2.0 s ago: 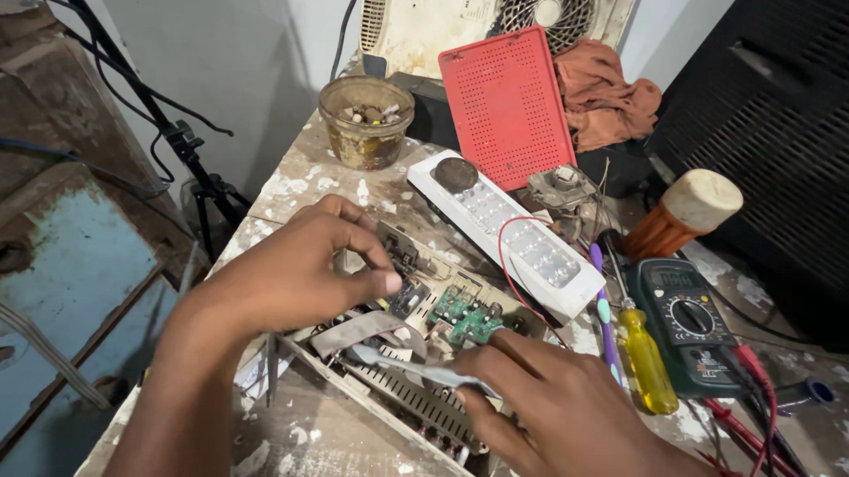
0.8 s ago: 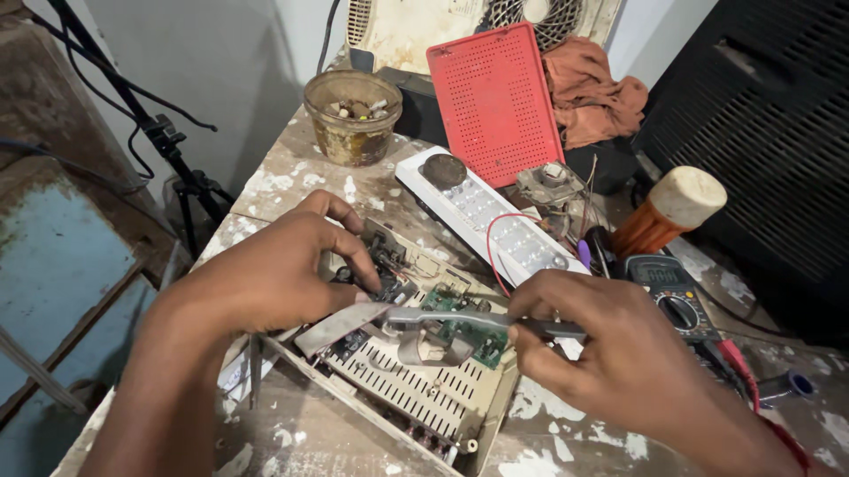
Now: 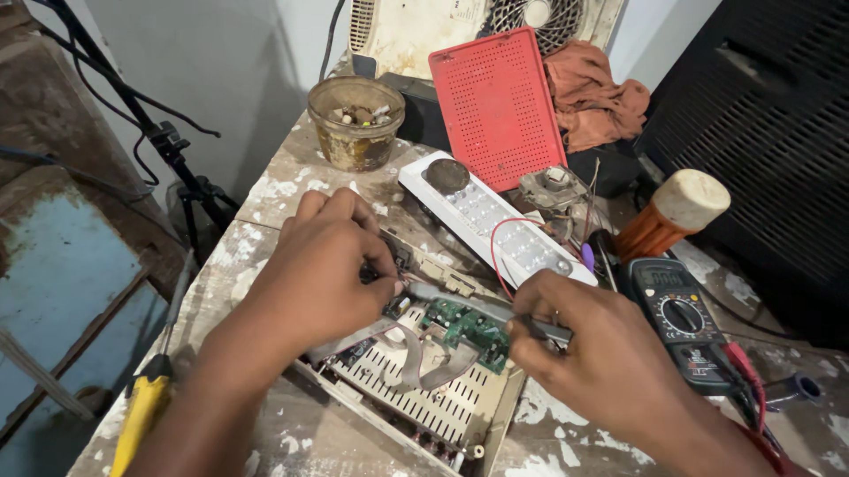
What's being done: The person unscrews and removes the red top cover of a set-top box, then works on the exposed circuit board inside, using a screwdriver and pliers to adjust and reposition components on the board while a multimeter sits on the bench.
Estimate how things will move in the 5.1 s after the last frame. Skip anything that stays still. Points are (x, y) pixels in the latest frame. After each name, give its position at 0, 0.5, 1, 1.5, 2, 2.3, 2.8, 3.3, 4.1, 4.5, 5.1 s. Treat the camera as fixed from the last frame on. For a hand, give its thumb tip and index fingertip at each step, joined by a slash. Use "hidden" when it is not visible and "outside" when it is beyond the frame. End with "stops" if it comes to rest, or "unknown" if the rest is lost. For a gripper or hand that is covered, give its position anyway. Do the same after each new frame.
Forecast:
grey toothbrush: (488, 310) (491, 304) (491, 304) (491, 302) (491, 302) (472, 304) (479, 308) (483, 308) (478, 307) (488, 309) (409, 281)
open beige set-top box with circuit boards: (414, 351) (419, 353) (417, 356) (417, 356) (416, 351) (411, 349) (411, 351) (413, 351) (413, 351) (414, 351) (394, 345)
left hand: (388, 291)/(387, 274) (399, 298)/(397, 283) (408, 299)/(399, 283) (407, 309)/(391, 288) (376, 273)/(380, 256) (369, 270)/(360, 257) (371, 277)/(360, 258) (370, 275)/(362, 255) (369, 275)/(359, 245) (368, 265)/(358, 248) (346, 293)/(328, 276)
right hand: (515, 335)/(522, 310) (521, 340)/(522, 310) (520, 337)/(525, 311) (521, 339)/(526, 312) (518, 334)/(524, 306) (506, 338)/(509, 311) (506, 338)/(509, 314) (515, 333)/(519, 310) (508, 343)/(518, 317) (524, 341)/(527, 318) (430, 310)/(423, 286)

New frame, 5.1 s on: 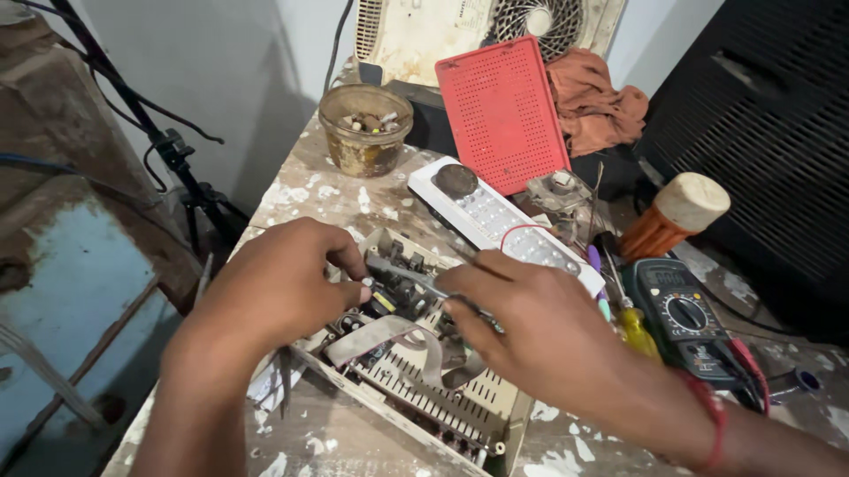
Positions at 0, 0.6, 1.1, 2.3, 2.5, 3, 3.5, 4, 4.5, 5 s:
grey toothbrush: (431, 285) (418, 295) (478, 260) (455, 293) (458, 304) (450, 290) (450, 287) (447, 303) (449, 302) (463, 289)
open beige set-top box with circuit boards: (414, 347) (408, 348) (435, 349) (436, 343) (431, 342) (425, 339) (428, 341) (420, 339) (421, 341) (430, 341)
left hand: (367, 297)/(348, 280) (365, 301)/(355, 273) (384, 300)/(380, 272) (389, 284)/(390, 254) (386, 282)/(383, 253) (384, 278)/(381, 250) (386, 280)/(383, 255) (384, 281)/(377, 256) (386, 280)/(379, 255) (389, 279)/(384, 256)
right hand: (452, 313)/(445, 290) (441, 333)/(437, 312) (504, 287)/(496, 255) (463, 317)/(463, 285) (475, 329)/(474, 295) (474, 326)/(469, 291) (463, 312)/(462, 282) (461, 330)/(460, 297) (471, 336)/(472, 300) (471, 316)/(476, 279)

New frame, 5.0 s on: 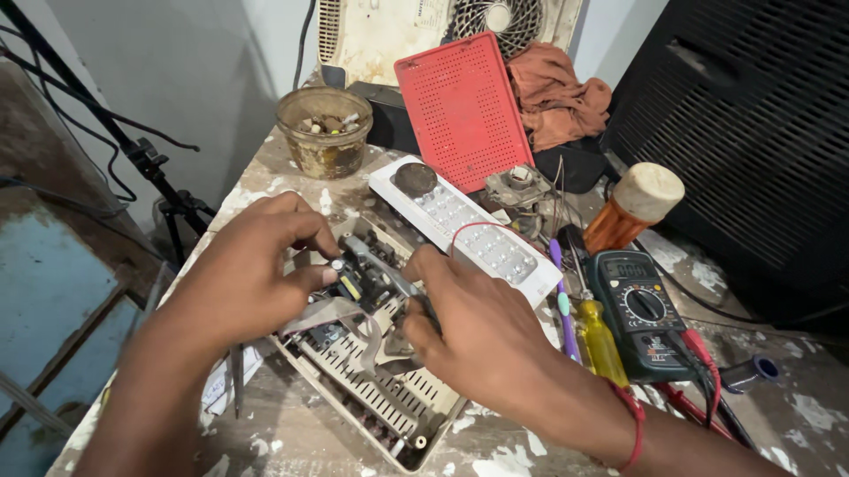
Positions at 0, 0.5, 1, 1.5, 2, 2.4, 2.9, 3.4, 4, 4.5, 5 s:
grey toothbrush: (402, 285) (387, 300) (395, 298) (427, 298) (403, 290) (386, 287) (385, 271) (390, 254) (362, 247) (355, 249) (352, 249)
open beige set-top box with circuit boards: (375, 339) (372, 339) (373, 339) (373, 331) (368, 329) (370, 327) (369, 320) (368, 318) (362, 326) stops
left hand: (333, 278)/(328, 255) (333, 278)/(323, 257) (329, 273)/(322, 247) (324, 262)/(323, 238) (315, 257)/(321, 230) (317, 254)/(320, 232) (303, 246)/(310, 230) (281, 265)/(286, 250) (289, 296)/(269, 273) (286, 300)/(267, 276) (289, 301)/(273, 281)
right hand: (409, 312)/(416, 275) (409, 323)/(411, 302) (417, 330)/(420, 310) (450, 329)/(457, 297) (415, 323)/(420, 284) (398, 312)/(399, 290) (400, 296)/(393, 282) (423, 270)/(410, 243) (433, 240)/(386, 222) (427, 239)/(381, 228) (416, 242)/(369, 230)

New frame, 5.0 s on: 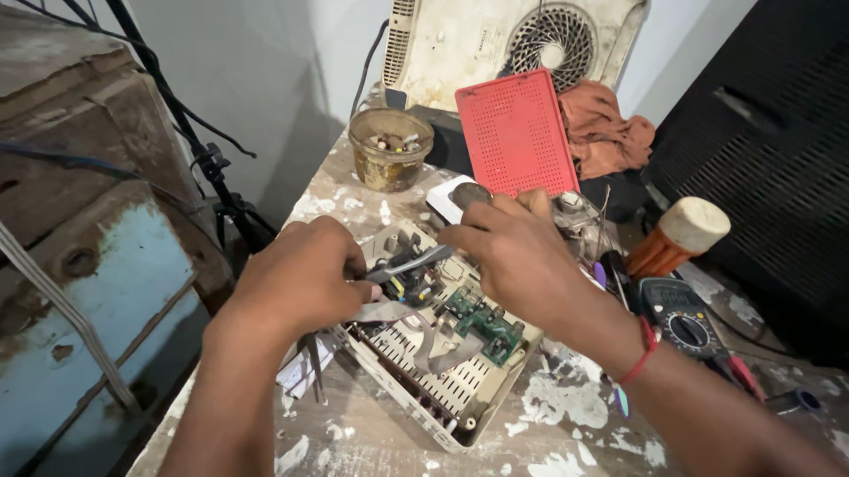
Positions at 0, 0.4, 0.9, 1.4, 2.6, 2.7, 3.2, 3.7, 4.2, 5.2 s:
grey toothbrush: (427, 258) (418, 260) (429, 260) (433, 261) (481, 248) (483, 246) (460, 219) (465, 222) (450, 295) (426, 279)
open beige set-top box with circuit boards: (435, 334) (434, 333) (433, 331) (430, 332) (436, 334) (437, 334) (439, 331) (454, 342) (435, 342) (426, 324)
left hand: (370, 301)/(354, 282) (376, 299)/(350, 276) (375, 298)/(352, 279) (373, 300)/(350, 278) (414, 298)/(366, 267) (412, 299)/(369, 265) (429, 302)/(386, 251) (392, 308)/(416, 253) (387, 305)/(392, 269) (394, 302)/(378, 277)
right hand: (486, 257)/(445, 243) (484, 268)/(441, 246) (490, 264)/(446, 238) (491, 286)/(455, 256) (512, 272)/(504, 256) (512, 268)/(506, 255) (458, 264)/(475, 231) (473, 261)/(484, 223) (500, 355)/(467, 292) (463, 347)/(443, 287)

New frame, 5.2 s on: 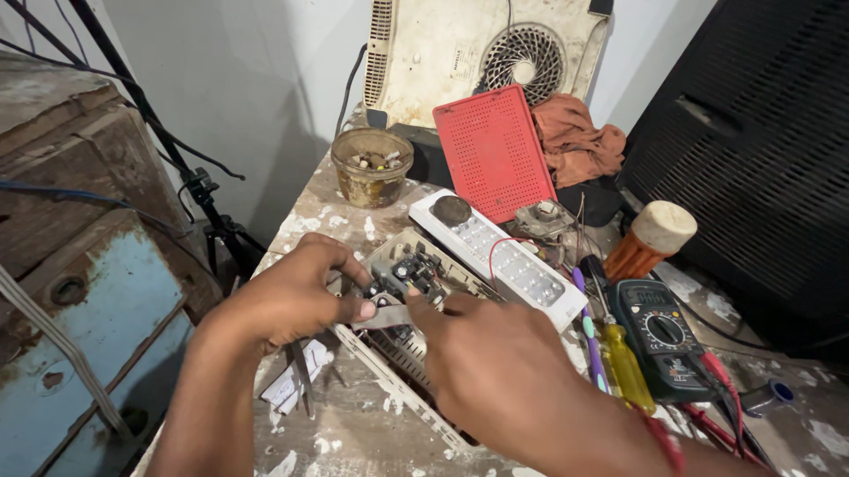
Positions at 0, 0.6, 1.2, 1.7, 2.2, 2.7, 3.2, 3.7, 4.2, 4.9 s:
grey toothbrush: (402, 290) (410, 296) (417, 292) (418, 292) (434, 319) (434, 327) (432, 331) (439, 338) (448, 348) (439, 330)
open beige set-top box with circuit boards: (409, 334) (409, 337) (426, 340) stops
left hand: (376, 314)/(361, 290) (376, 312)/(363, 287) (377, 307)/(360, 288) (379, 307)/(361, 288) (374, 297)/(365, 277) stops
right hand: (440, 353)/(419, 297) (445, 368)/(426, 317) (461, 338)/(422, 299) (460, 340)/(420, 295) (497, 364)/(452, 320) (498, 370)/(460, 330) (490, 368)/(454, 335) (497, 379)/(457, 343) (511, 388)/(467, 350) (501, 342)/(448, 328)

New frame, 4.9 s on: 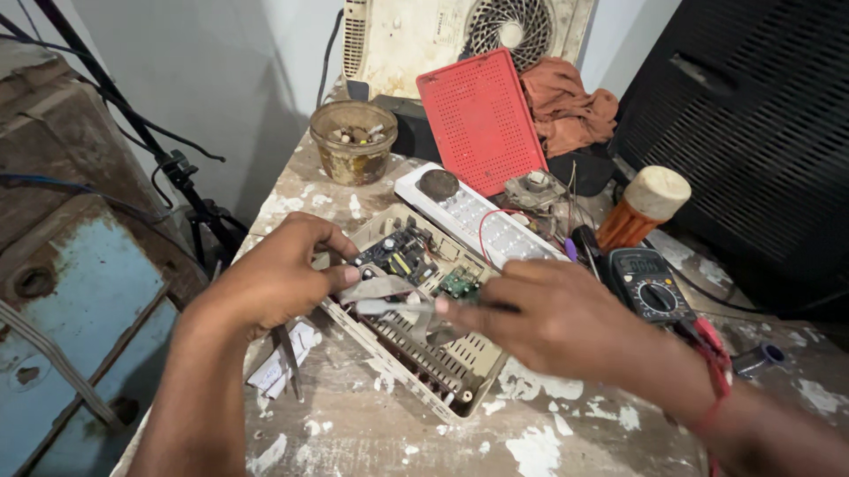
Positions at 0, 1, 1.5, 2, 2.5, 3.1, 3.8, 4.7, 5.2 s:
grey toothbrush: (427, 307) (439, 277) (464, 263) (410, 270) (386, 342) (372, 316) (379, 358) (387, 338) (417, 277)
left hand: (359, 276)/(345, 260) (361, 276)/(346, 259) (364, 274)/(346, 254) (350, 281)/(353, 258) (364, 259)/(351, 254) (366, 239)/(357, 240) (360, 242)/(353, 241) (357, 243)/(354, 244) (353, 254)/(349, 244)
right hand: (491, 317)/(436, 305) (494, 274)/(445, 273) (521, 249)/(468, 256) (421, 312)/(445, 308) (423, 349)/(411, 327) (414, 327)/(412, 301) (403, 319)/(390, 299) (410, 308)/(414, 289) (462, 299)/(460, 275)

